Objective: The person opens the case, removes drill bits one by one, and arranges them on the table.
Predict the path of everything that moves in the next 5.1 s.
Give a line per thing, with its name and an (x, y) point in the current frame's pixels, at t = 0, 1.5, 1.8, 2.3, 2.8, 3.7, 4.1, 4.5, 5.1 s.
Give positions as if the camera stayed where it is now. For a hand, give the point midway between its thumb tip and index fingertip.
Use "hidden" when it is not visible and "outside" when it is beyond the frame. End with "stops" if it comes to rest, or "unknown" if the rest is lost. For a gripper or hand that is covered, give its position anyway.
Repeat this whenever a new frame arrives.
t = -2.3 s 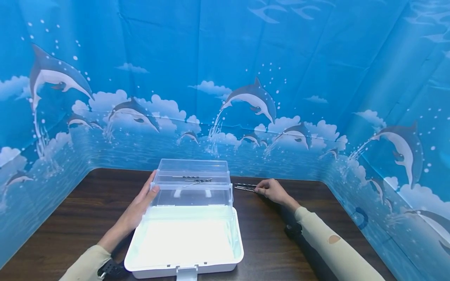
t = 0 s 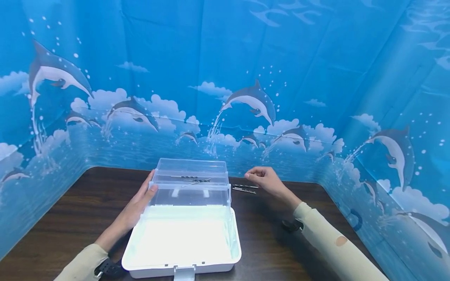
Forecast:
slim dark twist drill bit: (198, 180) (196, 180) (196, 180) (196, 180) (202, 173) (243, 173) (246, 183) stops
right hand: (242, 176) (199, 182) (198, 181) (198, 181) (207, 174) (247, 175) (248, 183) (247, 187) (248, 190)

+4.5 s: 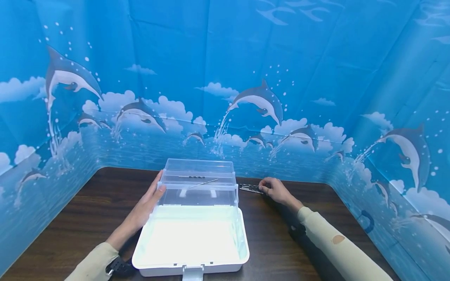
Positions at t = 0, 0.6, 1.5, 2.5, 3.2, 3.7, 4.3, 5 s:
right hand: (254, 188) (255, 190) (254, 180) (217, 172) (205, 183) (206, 185) (206, 184) (213, 177)

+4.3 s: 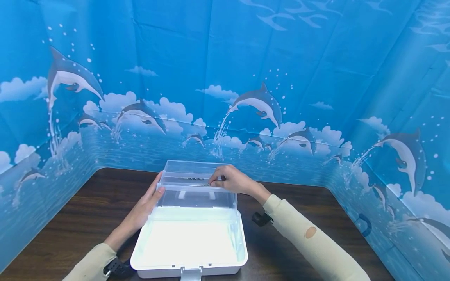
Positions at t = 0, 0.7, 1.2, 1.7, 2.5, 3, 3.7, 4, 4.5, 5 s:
thin silver drill bit: (199, 185) (205, 178) (221, 174) (242, 172) (248, 188) (249, 190) stops
right hand: (205, 185) (212, 178) (228, 174) (246, 173) (252, 187) (254, 190) (253, 192) (253, 189) (244, 178) (221, 171)

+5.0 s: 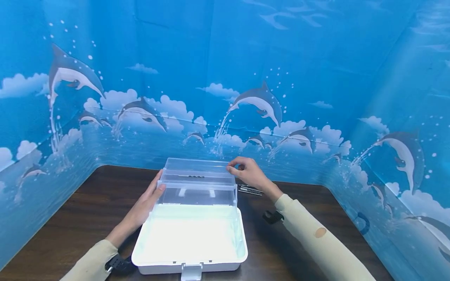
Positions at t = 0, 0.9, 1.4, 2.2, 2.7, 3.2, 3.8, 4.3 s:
thick twist drill bit: (194, 176) (191, 178) (192, 178) (212, 167) (238, 162) (254, 180) (254, 186) (253, 186)
right hand: (221, 169) (194, 180) (195, 181) (215, 170) (242, 166) (257, 182) (260, 189) (260, 190)

